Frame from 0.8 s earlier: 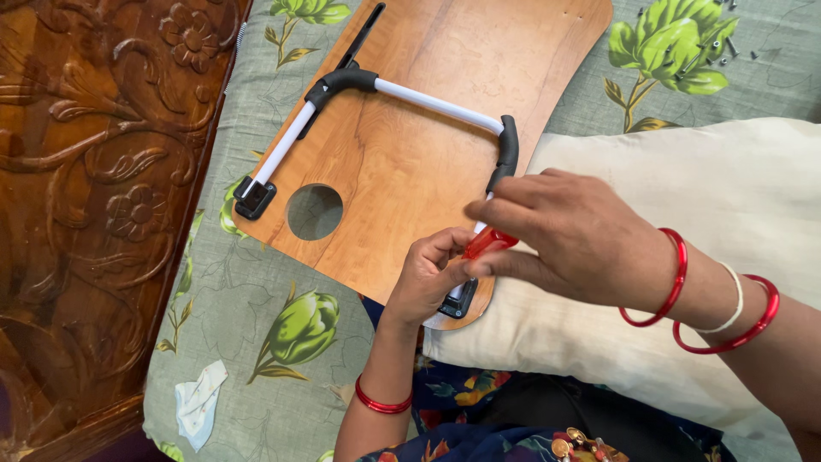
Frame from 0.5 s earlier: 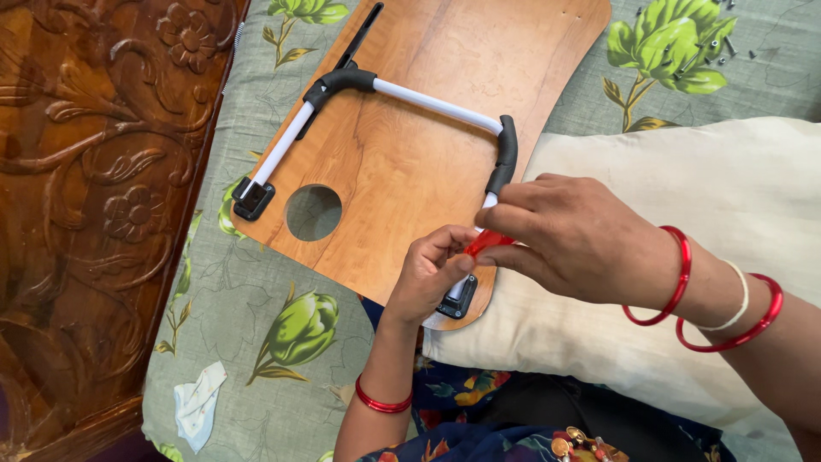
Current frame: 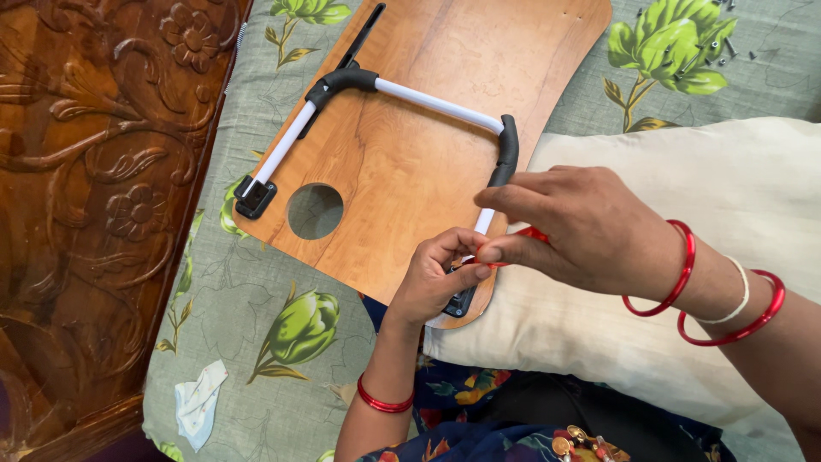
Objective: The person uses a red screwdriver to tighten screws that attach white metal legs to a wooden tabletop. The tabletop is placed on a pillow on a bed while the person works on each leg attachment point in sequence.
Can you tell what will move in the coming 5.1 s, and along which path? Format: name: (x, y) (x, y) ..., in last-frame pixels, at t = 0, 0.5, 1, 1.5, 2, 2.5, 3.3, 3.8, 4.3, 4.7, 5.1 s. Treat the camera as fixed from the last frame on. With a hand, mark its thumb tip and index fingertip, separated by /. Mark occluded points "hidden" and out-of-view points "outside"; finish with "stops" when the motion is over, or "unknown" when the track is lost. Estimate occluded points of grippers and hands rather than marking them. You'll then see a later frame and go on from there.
red screwdriver: (503, 248) (495, 243) (490, 236) (483, 247) (490, 241) (499, 240) (503, 240) (496, 251) (501, 242) stops
left hand: (487, 269)/(489, 249) (465, 252)/(476, 238) (468, 260)/(489, 253) (469, 261)/(489, 255) (485, 267)/(485, 256) (480, 263)/(489, 254) (486, 270)/(490, 263) (485, 270)/(487, 263) (482, 265)/(493, 258) (483, 262)/(487, 257) (483, 263)/(488, 252)
right hand: (488, 266)/(487, 206) (487, 255)/(494, 223) (471, 264)/(475, 214) (492, 261)/(473, 226) (490, 253)/(498, 222) (488, 245)/(494, 198) (489, 255)/(486, 207) (498, 272)/(490, 243) (503, 251)/(493, 224) (504, 253)/(501, 230) (500, 246)/(503, 218)

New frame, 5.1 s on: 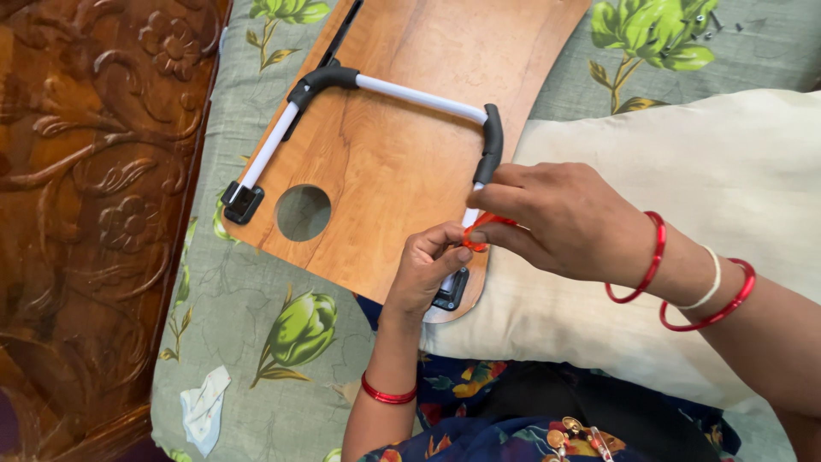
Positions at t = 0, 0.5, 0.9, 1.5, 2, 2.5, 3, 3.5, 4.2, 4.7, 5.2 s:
red screwdriver: (484, 230) (484, 236) (493, 232) (515, 213) (552, 180) (654, 120) (620, 152) (619, 208) (572, 186) (570, 177) (578, 157)
left hand: (471, 253)/(476, 241) (461, 246)/(478, 243) (432, 231)/(460, 227) (421, 236)/(445, 270) (457, 247)/(459, 231) (499, 139)/(504, 136) (412, 161)/(423, 178) (406, 241)/(425, 283) (427, 269)/(434, 268) (425, 265)/(443, 258) (433, 259)/(434, 251)
right hand: (479, 238)/(482, 209) (491, 257)/(484, 229) (498, 240)/(499, 220) (526, 208)/(521, 200) (571, 167)/(572, 171) (720, 97)/(704, 105) (673, 143)/(669, 141) (671, 206)/(650, 188) (596, 175)/(598, 142) (589, 163)/(592, 148) (603, 138)/(606, 118)

